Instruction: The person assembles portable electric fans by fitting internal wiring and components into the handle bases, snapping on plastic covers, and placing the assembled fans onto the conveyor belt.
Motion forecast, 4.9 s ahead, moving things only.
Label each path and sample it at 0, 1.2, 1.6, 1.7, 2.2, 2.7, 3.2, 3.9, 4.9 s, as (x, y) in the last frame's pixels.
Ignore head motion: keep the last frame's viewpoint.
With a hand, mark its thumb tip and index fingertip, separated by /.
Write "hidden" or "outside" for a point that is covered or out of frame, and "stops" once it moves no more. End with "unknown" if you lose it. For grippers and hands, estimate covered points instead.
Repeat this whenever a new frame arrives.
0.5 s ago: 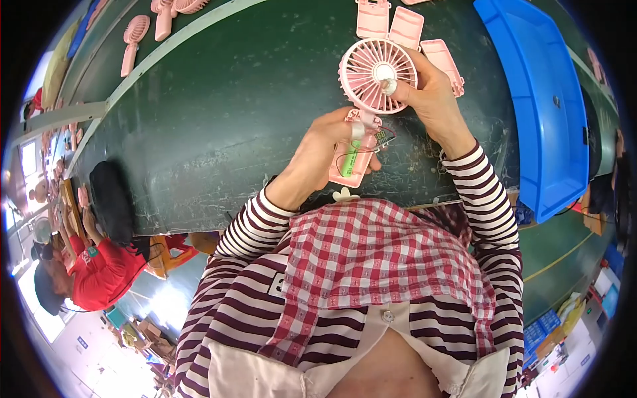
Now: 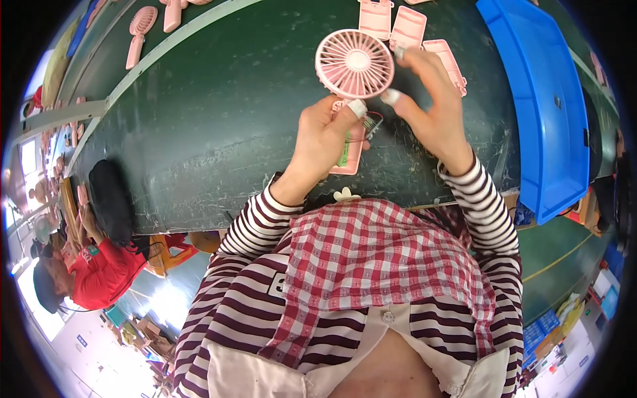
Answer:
pink handheld fan with open handle: (351, 94) (361, 96) (360, 91) (360, 92) (364, 100) (364, 101) (362, 101) (362, 102) (368, 101)
left hand: (360, 105)/(363, 114) (348, 95)/(372, 100) (353, 96)/(375, 102) (352, 97)/(373, 102) (349, 97)/(370, 97) (346, 98)/(367, 100) (347, 100)/(366, 104) (364, 122)/(372, 119) (367, 125)/(376, 119)
right hand: (393, 95)/(396, 57) (387, 133)/(386, 127) (381, 137)/(380, 132) (381, 136)/(380, 129) (392, 113)/(389, 104) (392, 116)/(388, 108) (383, 129)/(378, 112) (380, 136)/(375, 118) (391, 126)/(384, 114)

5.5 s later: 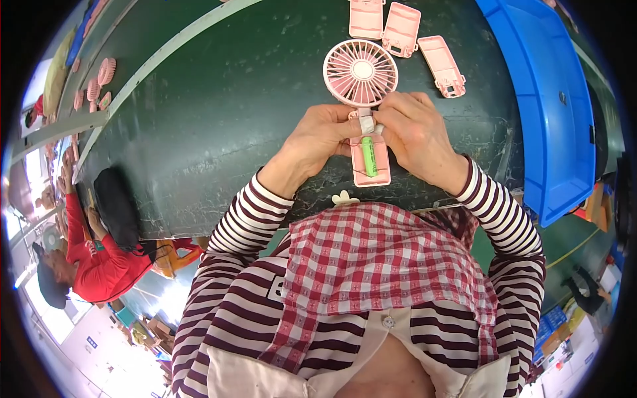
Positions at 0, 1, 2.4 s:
pink handheld fan with open handle: (364, 103) (335, 67) (355, 87)
left hand: (368, 120)/(372, 119) (357, 81)/(360, 68) (366, 100)/(371, 97)
right hand: (387, 129)/(382, 120) (376, 108)/(379, 94) (431, 66)/(449, 36)

